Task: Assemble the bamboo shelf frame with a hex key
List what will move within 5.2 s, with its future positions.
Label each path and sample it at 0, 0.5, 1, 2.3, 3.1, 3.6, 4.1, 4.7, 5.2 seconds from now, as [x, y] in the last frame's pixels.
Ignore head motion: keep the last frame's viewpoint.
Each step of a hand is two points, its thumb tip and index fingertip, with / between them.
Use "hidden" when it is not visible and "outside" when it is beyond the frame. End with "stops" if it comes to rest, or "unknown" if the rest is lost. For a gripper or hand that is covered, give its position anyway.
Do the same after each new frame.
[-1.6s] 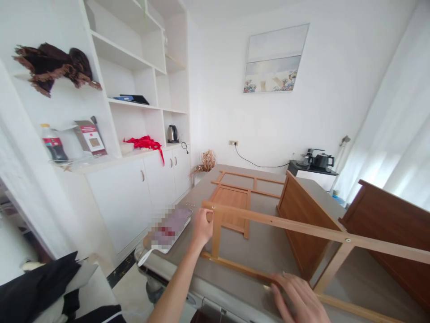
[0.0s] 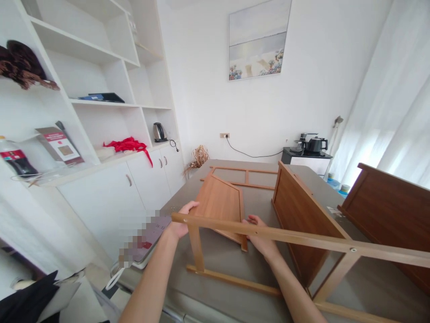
bamboo shelf panel: [219, 206] [220, 203] [215, 203] [199, 207] [195, 204] [186, 195] [180, 212] [178, 204] [182, 199]
left hand: [201, 202]/[204, 205] [201, 191]/[219, 196] [200, 196]/[211, 189] [189, 205]/[204, 199] [190, 203]/[204, 200] [186, 205]/[203, 200] [179, 175]/[189, 172] [182, 203]/[184, 199] [188, 202]/[189, 198]
right hand: [244, 220]/[246, 217] [229, 232]/[229, 227] [217, 240]/[218, 231] [202, 246]/[203, 239] [209, 235]/[202, 234] [191, 215]/[177, 214] [184, 223]/[178, 217] [182, 225]/[171, 219] [187, 221]/[175, 215]

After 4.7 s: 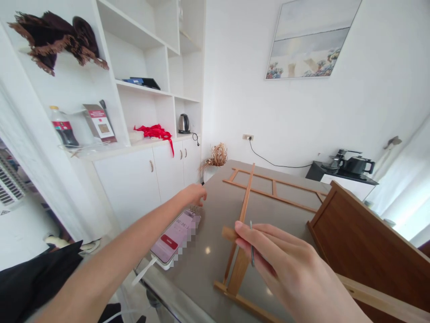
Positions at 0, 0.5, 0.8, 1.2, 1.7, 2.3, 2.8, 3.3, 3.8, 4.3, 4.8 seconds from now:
bamboo shelf panel: [243, 215] [245, 209] [244, 211] [243, 207] [244, 203] [247, 203] [253, 194] [251, 193] [248, 196] [247, 197] [246, 199]
metal hex key: [252, 244] [253, 239] [253, 241] [257, 242] [250, 230] [245, 224] [244, 221] stops
small screw: hidden [208, 199] [219, 185] [218, 224] [226, 244] [234, 247] [241, 242] [238, 240] [241, 241] stops
left hand: [207, 200]/[208, 195] [213, 199]/[214, 195] [221, 185]/[216, 187] [215, 220]/[209, 222] [219, 243]/[224, 244] [222, 247]/[225, 242] [232, 247]/[243, 255] [230, 241]/[241, 250] [233, 247]/[242, 254] [232, 243]/[240, 251] [233, 242]/[242, 245]
right hand: [246, 244]/[232, 232] [250, 239]/[234, 228] [251, 237]/[235, 230] [249, 230]/[235, 231] [243, 227]/[236, 233] [238, 221]/[234, 228] [247, 220]/[238, 229] [241, 220]/[237, 230] [240, 219]/[236, 226] stops

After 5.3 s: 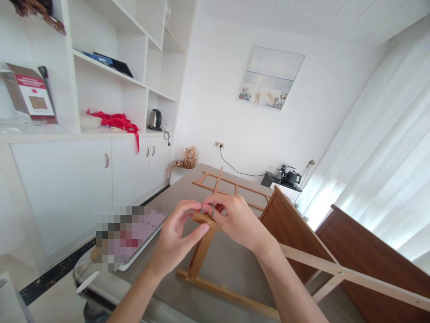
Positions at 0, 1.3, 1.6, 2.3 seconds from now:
bamboo shelf panel: [216, 190] hidden hidden [219, 201]
metal hex key: [213, 213] [204, 218] [216, 232] [256, 230]
right hand: [210, 209]/[202, 214] [205, 215]/[202, 226] [210, 226]/[210, 232] [256, 235]/[245, 211]

